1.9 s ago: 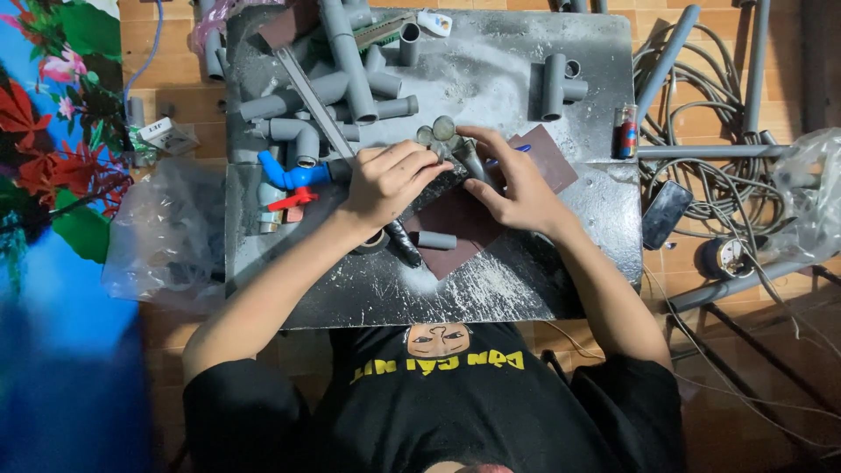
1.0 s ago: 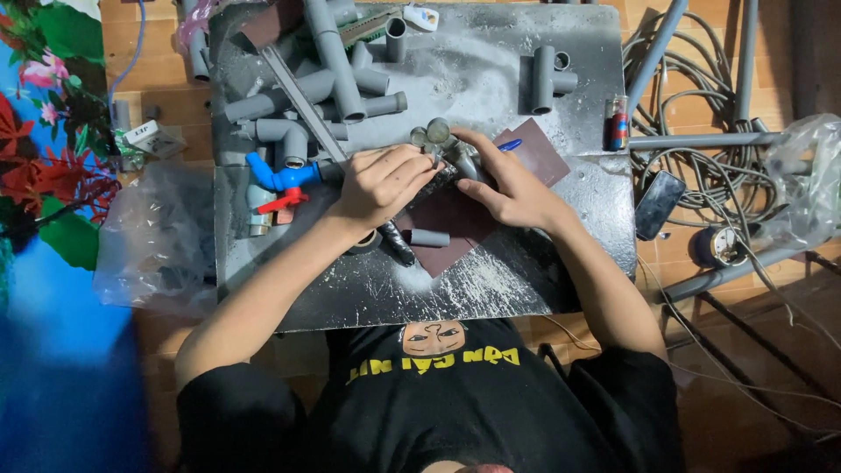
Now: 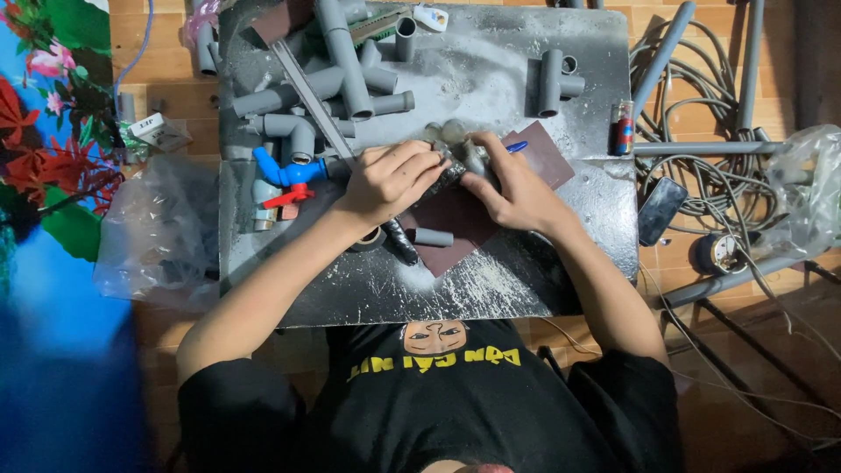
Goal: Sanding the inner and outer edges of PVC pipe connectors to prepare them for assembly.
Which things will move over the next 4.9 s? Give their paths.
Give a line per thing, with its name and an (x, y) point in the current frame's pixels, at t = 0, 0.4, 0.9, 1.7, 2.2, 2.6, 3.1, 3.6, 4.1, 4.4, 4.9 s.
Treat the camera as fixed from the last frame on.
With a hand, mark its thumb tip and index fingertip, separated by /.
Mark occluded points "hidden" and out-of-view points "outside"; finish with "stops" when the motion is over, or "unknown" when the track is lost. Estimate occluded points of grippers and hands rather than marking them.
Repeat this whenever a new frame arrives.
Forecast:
short grey PVC pipe connector: (476, 160) (477, 160) (477, 149) (481, 158) (483, 160) (483, 158) (496, 152) (499, 152) (498, 154) (504, 145) (524, 132)
left hand: (443, 155)/(439, 160) (448, 157)/(444, 162) (439, 144)/(433, 151) (439, 142)/(444, 156) (439, 144)/(444, 158) (435, 139)/(443, 154) (434, 141)/(441, 152) (436, 141)/(441, 150) (443, 142)/(449, 157) (437, 143)/(446, 153) (435, 138)/(445, 152)
right hand: (468, 173)/(466, 139) (470, 169)/(467, 144) (474, 158)/(469, 141) (471, 169)/(458, 116) (471, 167)/(462, 124) (469, 164)/(462, 122) (480, 159)/(484, 123) (477, 155)/(486, 128) (478, 155)/(490, 138) (486, 144)/(498, 125) (517, 120)/(511, 107)

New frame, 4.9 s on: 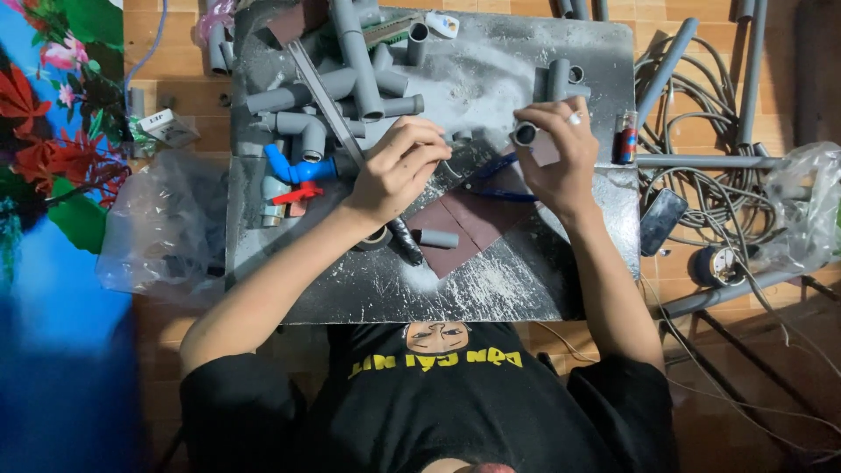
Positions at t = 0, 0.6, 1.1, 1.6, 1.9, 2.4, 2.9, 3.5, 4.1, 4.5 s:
metal deburring tool with round heads: (448, 148) (458, 164) (460, 164) (464, 159) (465, 159) (463, 160) (464, 161) (472, 150) stops
short grey PVC pipe connector: (528, 135) (506, 188) (513, 206) (513, 205) (513, 197) (507, 198) (510, 203) (515, 187) stops
blue tap with red handle on grey pipe: (305, 171) (326, 178) stops
long metal blade with black taped handle: (336, 122) (353, 124) stops
left hand: (442, 139)/(451, 153) (454, 172)/(451, 181) (454, 158)/(461, 153) (451, 155)/(465, 156) (448, 155)/(463, 157) (452, 155)/(464, 159) (456, 158)/(458, 160) (463, 148)/(456, 152) (456, 147)/(466, 151) (460, 153)/(457, 161)
right hand: (521, 124)/(516, 110) (479, 165)/(482, 155) (489, 175)/(488, 179) (496, 172)/(490, 173) (492, 171)/(492, 163) (493, 174)/(492, 169) (494, 179)/(493, 170) (506, 156)/(503, 152) (505, 173)/(502, 162) (507, 167)/(508, 168)

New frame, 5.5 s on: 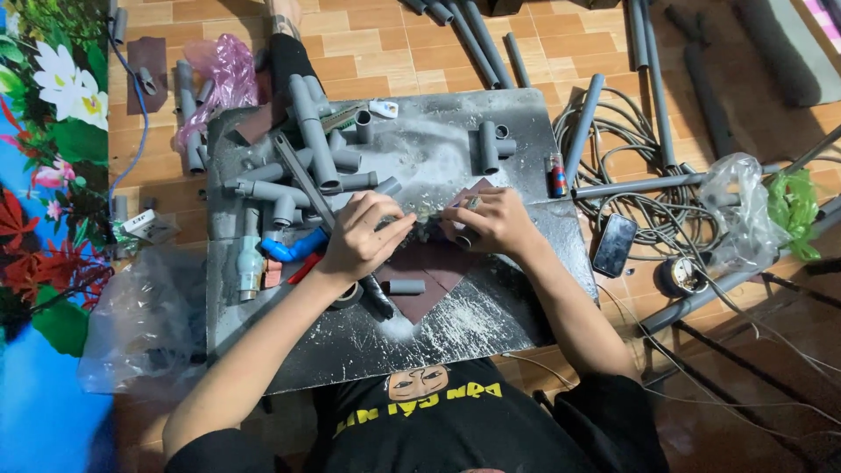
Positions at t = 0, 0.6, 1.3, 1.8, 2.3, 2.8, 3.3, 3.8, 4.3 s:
short grey PVC pipe connector: (464, 238) (463, 235) (463, 227) (461, 229) (463, 232) (467, 226) (460, 232) (463, 227) (474, 214)
left hand: (411, 214)/(417, 215) (414, 220)/(414, 219) (391, 210)/(406, 201) (405, 209)/(405, 205) (394, 210)/(392, 197) (402, 211)/(412, 195) (413, 212)/(411, 215) (415, 221)/(416, 214) (421, 227)/(416, 215)
right hand: (454, 224)/(453, 215) (444, 219)/(444, 213) (461, 213)/(453, 207) (456, 216)/(456, 213) (449, 215)/(450, 209) (447, 209)/(445, 202) (445, 222)/(440, 213) (439, 221)/(439, 211) (445, 210)/(441, 201)

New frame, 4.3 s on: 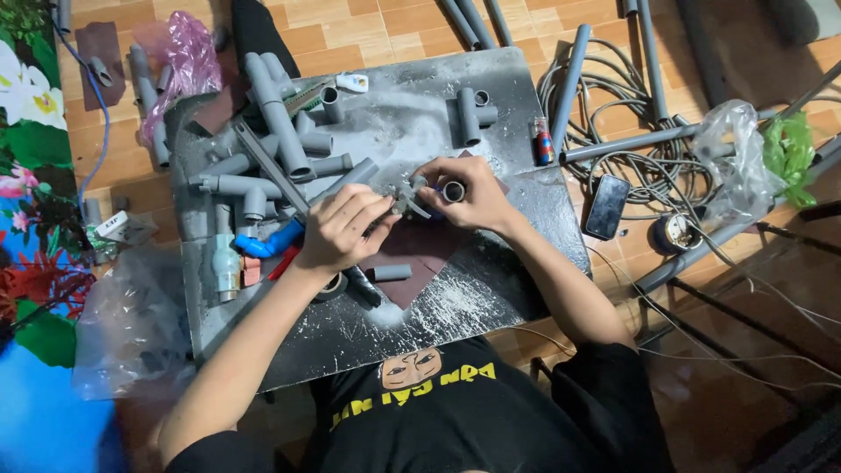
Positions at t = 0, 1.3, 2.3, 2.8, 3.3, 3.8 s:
metal deburring tool with round heads: (406, 198) (397, 204) (384, 189) (388, 195) (391, 198) (395, 202)
short grey PVC pipe connector: (453, 192) (452, 193) (436, 172) (419, 185) (415, 194) (420, 201)
left hand: (396, 211)/(390, 198) (385, 205)/(383, 195) (382, 196)/(369, 187) (384, 197)/(375, 190) (378, 204)/(387, 191) (385, 209)/(393, 201)
right hand: (422, 189)/(417, 179) (415, 192)/(411, 185) (439, 187)/(425, 161) (418, 188)/(402, 165) (413, 196)/(397, 176) (409, 204)/(398, 183)

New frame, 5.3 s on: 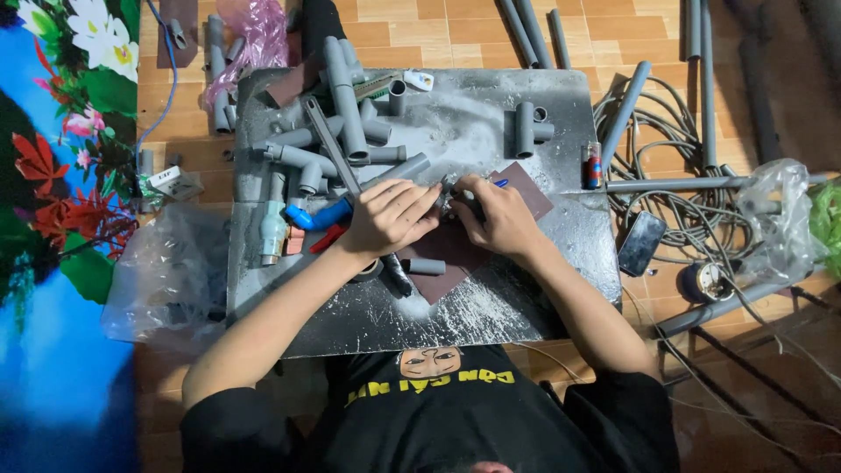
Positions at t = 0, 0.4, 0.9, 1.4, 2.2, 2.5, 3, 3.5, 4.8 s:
left hand: (442, 204)/(442, 187) (443, 201)/(442, 188) (441, 199)/(442, 188) (439, 197)/(442, 183) (438, 197)/(440, 180) (432, 193)/(438, 176) (430, 182)/(443, 169) (413, 181)/(451, 169) (424, 188)/(453, 178)

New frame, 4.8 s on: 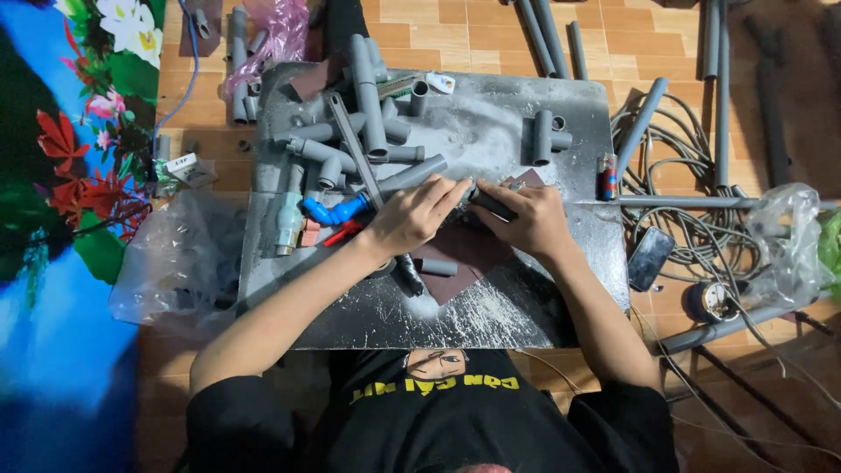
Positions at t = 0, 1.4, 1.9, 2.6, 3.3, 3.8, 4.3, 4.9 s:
metal deburring tool with round heads: (463, 197) (459, 205) (461, 201) (475, 176) stops
short grey PVC pipe connector: (493, 204) (486, 212) (490, 203) (514, 183) (506, 173) (499, 170) stops
right hand: (480, 205)/(479, 185) (478, 219)/(468, 186) (482, 208)/(476, 178) (491, 179)/(495, 157) (510, 181)/(495, 156) (511, 176)/(479, 159) (516, 179)/(483, 165) (508, 180)/(482, 162)

